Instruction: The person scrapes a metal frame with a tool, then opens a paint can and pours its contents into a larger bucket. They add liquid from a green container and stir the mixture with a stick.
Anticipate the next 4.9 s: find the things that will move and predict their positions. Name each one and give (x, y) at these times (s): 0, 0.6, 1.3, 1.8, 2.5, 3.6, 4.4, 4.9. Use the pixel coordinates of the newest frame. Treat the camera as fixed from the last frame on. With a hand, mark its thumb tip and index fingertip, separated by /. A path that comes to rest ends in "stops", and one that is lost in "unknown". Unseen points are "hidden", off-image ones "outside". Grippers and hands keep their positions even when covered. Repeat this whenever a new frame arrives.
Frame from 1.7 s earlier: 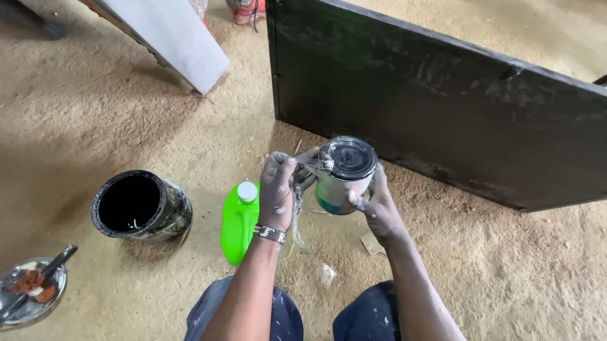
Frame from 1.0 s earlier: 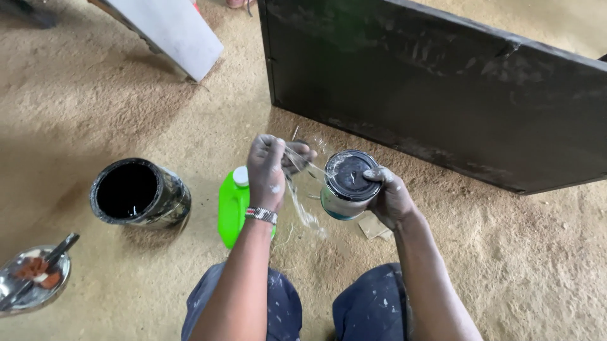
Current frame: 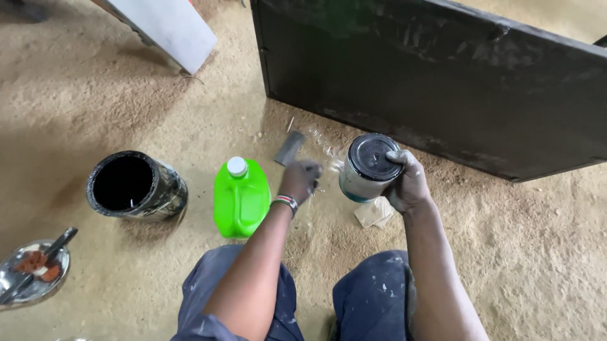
small paint can with white and blue label: (368, 170) (354, 162) (333, 148) (310, 145) (312, 154) (311, 159) (299, 167) (297, 162)
black paint can lid: (376, 156) (363, 152) (335, 136) (311, 130) (312, 142) (310, 145) (298, 151) (296, 147)
clear plastic wrap strip: (327, 156) (369, 188) stops
left hand: (321, 170)/(324, 168) (361, 189)/(344, 135) (349, 171)/(308, 130) (327, 165)/(298, 134) (310, 164)/(311, 126) (309, 172)/(310, 138) (299, 175)/(305, 118) (257, 102)/(272, 92)
right hand: (390, 157)/(377, 149) (380, 150)/(366, 140) (349, 135)/(322, 135) (298, 179)/(327, 120) (288, 180)/(312, 135) (292, 186)/(312, 137) (280, 194)/(290, 150) (282, 190)/(305, 140)

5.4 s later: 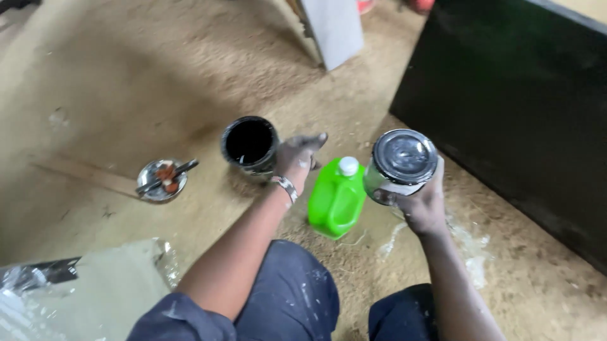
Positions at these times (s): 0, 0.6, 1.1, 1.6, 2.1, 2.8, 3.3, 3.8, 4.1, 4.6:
small paint can with white and blue label: (399, 170) (395, 172) (329, 167) (309, 172) (314, 167) (373, 170) (415, 194) (412, 191) (419, 192) (406, 190)
black paint can lid: (405, 156) (401, 159) (332, 152) (309, 159) (315, 156) (374, 157) (418, 183) (413, 181) (421, 180) (414, 162)
green plastic jug: (337, 197) (335, 194) (271, 199) (215, 194) (208, 190) stops
white jug cap: (348, 167) (332, 159) (255, 166) (193, 165) (184, 161) stops
large open black paint bucket: (251, 146) (251, 146) (251, 146) (251, 146) (258, 149) (279, 151) (356, 184) (352, 189) stops
left hand: (324, 134)/(322, 144) (324, 151)/(314, 168) (239, 162)/(247, 176) (184, 170)/(196, 179) (278, 184)/(280, 184) (289, 177)/(295, 176) (329, 194)/(330, 198) (419, 195)/(424, 152) (414, 200)/(430, 166) (421, 171)/(421, 139)
right hand: (368, 189)/(411, 149) (367, 197)/(405, 156) (314, 189)/(340, 151) (291, 190)/(317, 152) (299, 194)/(324, 151) (356, 195)/(383, 149) (395, 220)/(427, 173) (390, 217)/(406, 181) (384, 216)/(420, 174) (382, 212)/(408, 166)

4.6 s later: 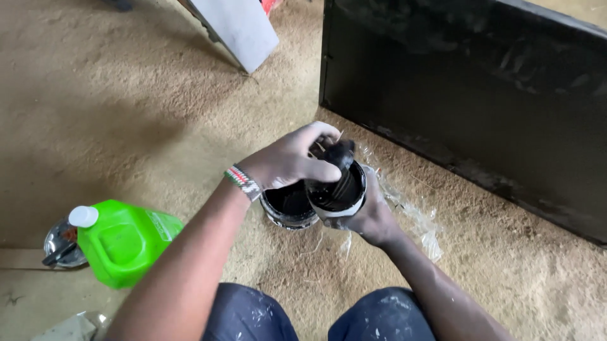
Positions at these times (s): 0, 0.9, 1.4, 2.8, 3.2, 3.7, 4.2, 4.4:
small paint can with white and blue label: (337, 196) (330, 186) (329, 184) (324, 175) (324, 172) (326, 171) stops
black paint can lid: (336, 166) (290, 146) (278, 156) (267, 163) (267, 163) (257, 167) (262, 163) (263, 161)
left hand: (340, 176)/(340, 138) (282, 145)/(294, 133) (274, 154)/(282, 144) (256, 154)/(271, 156) (257, 155)/(275, 152) (253, 155)/(259, 165) (254, 152)/(266, 154) (255, 148)/(263, 157)
right hand: (317, 226)/(334, 170) (305, 217)/(322, 162) (313, 212)/(339, 165) (323, 207)/(340, 154) (323, 207)/(341, 151) (326, 206)/(343, 150) (328, 205)/(343, 149) (331, 202)/(342, 148)

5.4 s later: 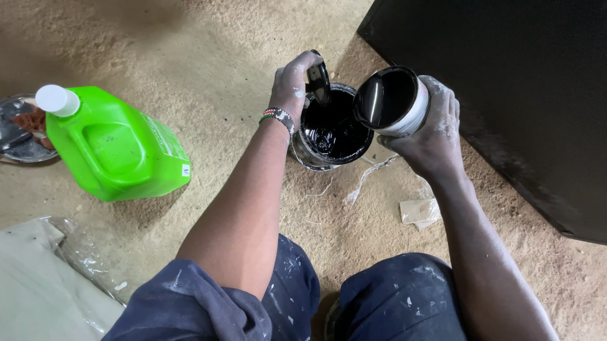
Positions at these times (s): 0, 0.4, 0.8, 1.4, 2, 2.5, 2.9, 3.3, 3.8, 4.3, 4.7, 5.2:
small paint can with white and blue label: (393, 102) (393, 101) (393, 101) (393, 101) (392, 102) (383, 105) (381, 105) (392, 119) (416, 97) (404, 109) (428, 103) (420, 118)
black paint can lid: (319, 78) (319, 79) (319, 79) (319, 80) (313, 75) (289, 78) (295, 76) (287, 75) (361, 76) (351, 63) (353, 60) (384, 50)
left hand: (317, 57)/(322, 69) (315, 58)/(323, 68) (314, 60)/(324, 68) (316, 60)/(318, 76) (310, 54)/(313, 60) (277, 49)/(280, 78) (284, 48)/(286, 76) (273, 46)/(287, 72) (358, 49)/(353, 67) (345, 38)/(339, 52) (332, 29)/(338, 53) (357, 20)/(352, 41)
right hand: (386, 142)/(419, 80) (385, 142)/(420, 80) (384, 141)/(421, 79) (384, 141)/(421, 78) (385, 140)/(420, 79) (377, 141)/(411, 78) (377, 140)/(409, 78) (374, 141)/(411, 96) (372, 123)/(424, 93) (360, 139)/(409, 85) (377, 139)/(427, 87) (371, 150)/(418, 95)

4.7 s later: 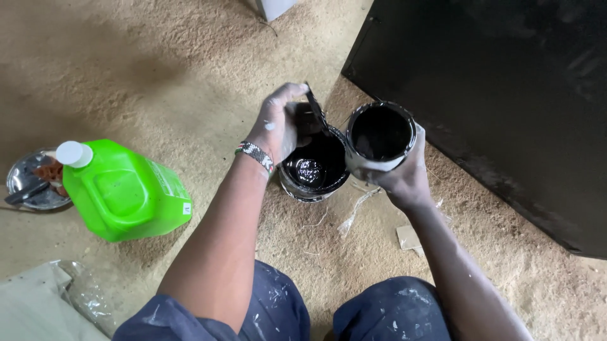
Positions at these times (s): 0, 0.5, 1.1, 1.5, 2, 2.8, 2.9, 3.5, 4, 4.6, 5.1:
small paint can with white and blue label: (379, 140) (369, 152) (385, 148) (389, 149) (386, 156) (140, 92) (133, 80) (139, 106) stops
black paint can lid: (316, 108) (332, 100) (399, 131) (403, 135) (392, 144) (101, 58) (100, 51) (122, 97) stops
green plastic jug: (125, 191) (125, 191) (125, 191) (125, 191) (125, 191) (125, 191) (125, 191) (125, 191) (125, 191) (235, 219) (306, 241)
white jug cap: (74, 153) (74, 153) (74, 153) (74, 153) (74, 153) (74, 153) (74, 153) (74, 153) (74, 153) (205, 211) (238, 226)
left hand: (306, 80)/(315, 98) (324, 73)/(325, 88) (403, 157)/(383, 109) (402, 159)/(386, 115) (301, 73)/(322, 75) (68, 169)/(96, 168) (37, 158)/(73, 158) (86, 142)/(102, 142) (53, 138)/(59, 156) (208, 225)/(202, 209) (287, 239)/(295, 228)
right hand: (356, 170)/(397, 121) (353, 180)/(390, 128) (354, 175)/(393, 129) (352, 174)/(391, 128) (363, 186)/(401, 128) (163, 160)/(176, 106) (153, 143)/(165, 95) (152, 135)/(166, 101) (157, 198)/(158, 189) (212, 242)/(222, 247) (286, 275)/(289, 263)

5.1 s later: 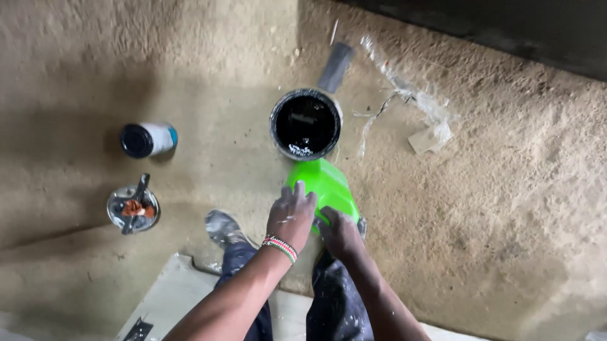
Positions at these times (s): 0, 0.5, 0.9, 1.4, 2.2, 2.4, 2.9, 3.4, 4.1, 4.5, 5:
clear plastic wrap strip: (413, 95) (413, 95) (413, 95) (413, 95) (399, 116) (389, 115) (283, 159) (209, 196) (133, 277) stops
white jug cap: (269, 208) (297, 209) (316, 194) (346, 170) hidden hidden hidden (156, 274) (204, 256) (261, 262) hidden
left hand: (306, 210)/(309, 200) (289, 213)/(294, 214) (309, 221)/(309, 207) (356, 171)/(351, 170) (411, 94)/(393, 107) (380, 92)/(376, 101) (277, 166)/(285, 169) (139, 260)/(151, 253) (203, 225)/(213, 235) (259, 229)/(274, 244) (304, 215)/(294, 200)
right hand: (317, 225)/(317, 213) (319, 230)/(321, 217) (317, 224)/(328, 194) (399, 168)/(410, 150) (402, 139)/(409, 104) (398, 119)/(406, 108) (294, 160)/(292, 136) (200, 208)/(205, 207) (230, 216)/(230, 203) (334, 218)/(352, 188) (325, 193)/(338, 174)

